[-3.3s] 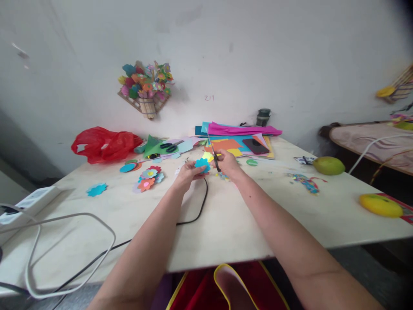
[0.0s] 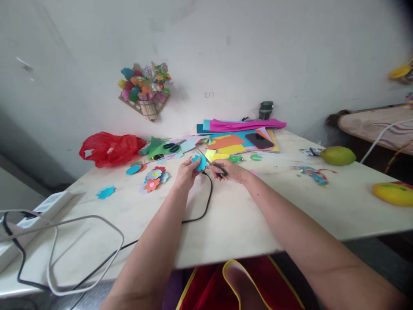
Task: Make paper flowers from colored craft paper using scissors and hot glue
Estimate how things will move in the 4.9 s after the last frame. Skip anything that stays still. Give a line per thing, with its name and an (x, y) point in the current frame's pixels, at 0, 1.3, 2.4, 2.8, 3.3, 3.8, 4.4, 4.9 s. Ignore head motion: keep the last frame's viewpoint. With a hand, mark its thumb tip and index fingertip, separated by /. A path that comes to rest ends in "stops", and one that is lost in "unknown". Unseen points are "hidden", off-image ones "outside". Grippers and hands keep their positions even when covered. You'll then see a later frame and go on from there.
black-handled scissors: (212, 164) (210, 164) (210, 164) (212, 162) (216, 156) (217, 154) (215, 161) (214, 164)
left hand: (202, 159)/(200, 161) (201, 157)/(197, 160) (201, 158)/(196, 161) (200, 157)/(196, 160) (204, 159)/(200, 162) (209, 163)/(206, 166) (204, 160)/(203, 159) (203, 160)/(202, 159)
right hand: (210, 167)/(212, 172) (207, 168)/(211, 172) (207, 167)/(209, 172) (210, 166)/(209, 169) (210, 165)/(211, 157) (212, 163)/(213, 154) (213, 165)/(214, 169) (213, 167)/(216, 172)

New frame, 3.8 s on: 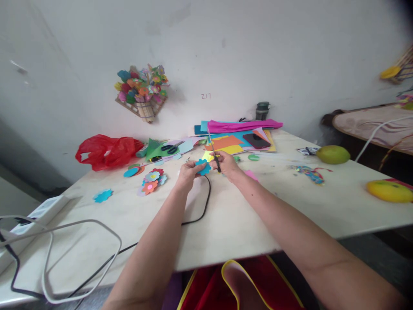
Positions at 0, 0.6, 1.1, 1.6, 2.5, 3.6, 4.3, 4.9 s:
blue paper flower cutout: (204, 166) (196, 160) (194, 160) (196, 161) (195, 161) (203, 164) (200, 165) (199, 165)
black-handled scissors: (215, 155) (213, 162) (212, 165) (211, 165) (211, 166) (216, 155) (212, 163) (211, 164)
left hand: (207, 164)/(204, 167) (202, 161)/(201, 161) (201, 162)/(199, 160) (201, 162)/(200, 160) (200, 162)/(199, 160) (205, 165)/(205, 164) (202, 161)/(201, 163) (201, 161)/(200, 162)
right hand: (210, 164)/(211, 155) (211, 166)/(212, 170) (210, 168)/(214, 173) (209, 169)/(213, 174) (210, 170)/(212, 173) (211, 164)/(212, 155) (209, 166)/(209, 170) (210, 169)/(209, 172)

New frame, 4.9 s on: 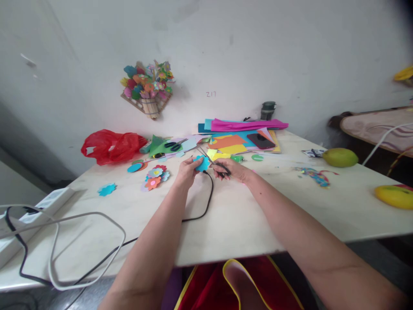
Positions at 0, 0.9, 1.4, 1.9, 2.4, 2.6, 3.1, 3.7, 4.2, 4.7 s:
black-handled scissors: (214, 163) (213, 164) (214, 163) (216, 162) (217, 155) (217, 155) (217, 160) (216, 163) stops
left hand: (204, 159)/(203, 160) (205, 159)/(203, 160) (204, 159)/(201, 160) (205, 159)/(203, 160) (211, 164)/(208, 165) (212, 166)/(208, 165) (206, 160)/(203, 158) stops
right hand: (213, 167)/(212, 171) (214, 171)/(210, 170) (213, 168)/(215, 171) (215, 167)/(215, 171) (214, 165)/(214, 157) (213, 165)/(214, 156) (214, 162)/(215, 165) (214, 167)/(217, 173) stops

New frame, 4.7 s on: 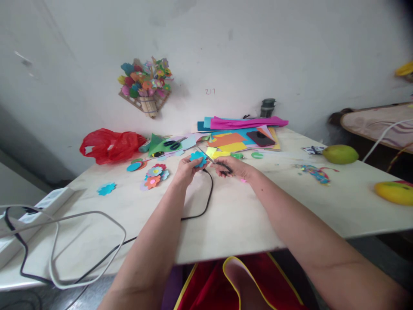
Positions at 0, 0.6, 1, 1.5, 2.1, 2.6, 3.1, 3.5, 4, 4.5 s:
blue paper flower cutout: (198, 158) (198, 159) (199, 158) (198, 155) (197, 154) (197, 155) (197, 155) (197, 155) (200, 155) (209, 163)
black-handled scissors: (216, 162) (217, 160) (218, 157) (217, 157) (215, 161) (215, 161) (215, 161) (215, 161) (218, 157) (217, 152)
left hand: (203, 159)/(202, 157) (202, 158)/(202, 156) (201, 157)/(202, 156) (199, 155)/(201, 154) (200, 156)/(199, 155) (200, 156)/(200, 155) (200, 157)/(199, 155) (200, 156)/(200, 155) (204, 159)/(202, 158) (213, 169)/(212, 167)
right hand: (213, 166)/(214, 170) (215, 163)/(214, 168) (216, 162)/(214, 162) (214, 160)/(212, 160) (212, 164)/(214, 169) (212, 165)/(214, 170) (212, 164)/(215, 170) (212, 165)/(215, 170) (216, 161)/(214, 161) (212, 162)/(213, 152)

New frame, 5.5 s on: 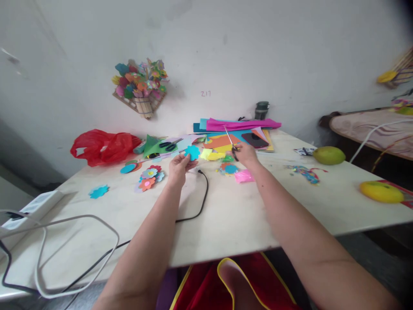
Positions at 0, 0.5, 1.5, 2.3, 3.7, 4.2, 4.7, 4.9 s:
blue paper flower cutout: (192, 153) (195, 155) (176, 149) (168, 152) (190, 158) (190, 161) stops
black-handled scissors: (239, 158) (246, 159) stops
white hot glue gun: (191, 167) (191, 167) (184, 168) (208, 145) (216, 139) (214, 150) (214, 154) (214, 154)
left hand: (192, 154)/(189, 158) (194, 155)/(192, 159) (175, 149)/(174, 152) (166, 155)/(164, 156) (190, 159)/(188, 161) (190, 162)/(189, 163) stops

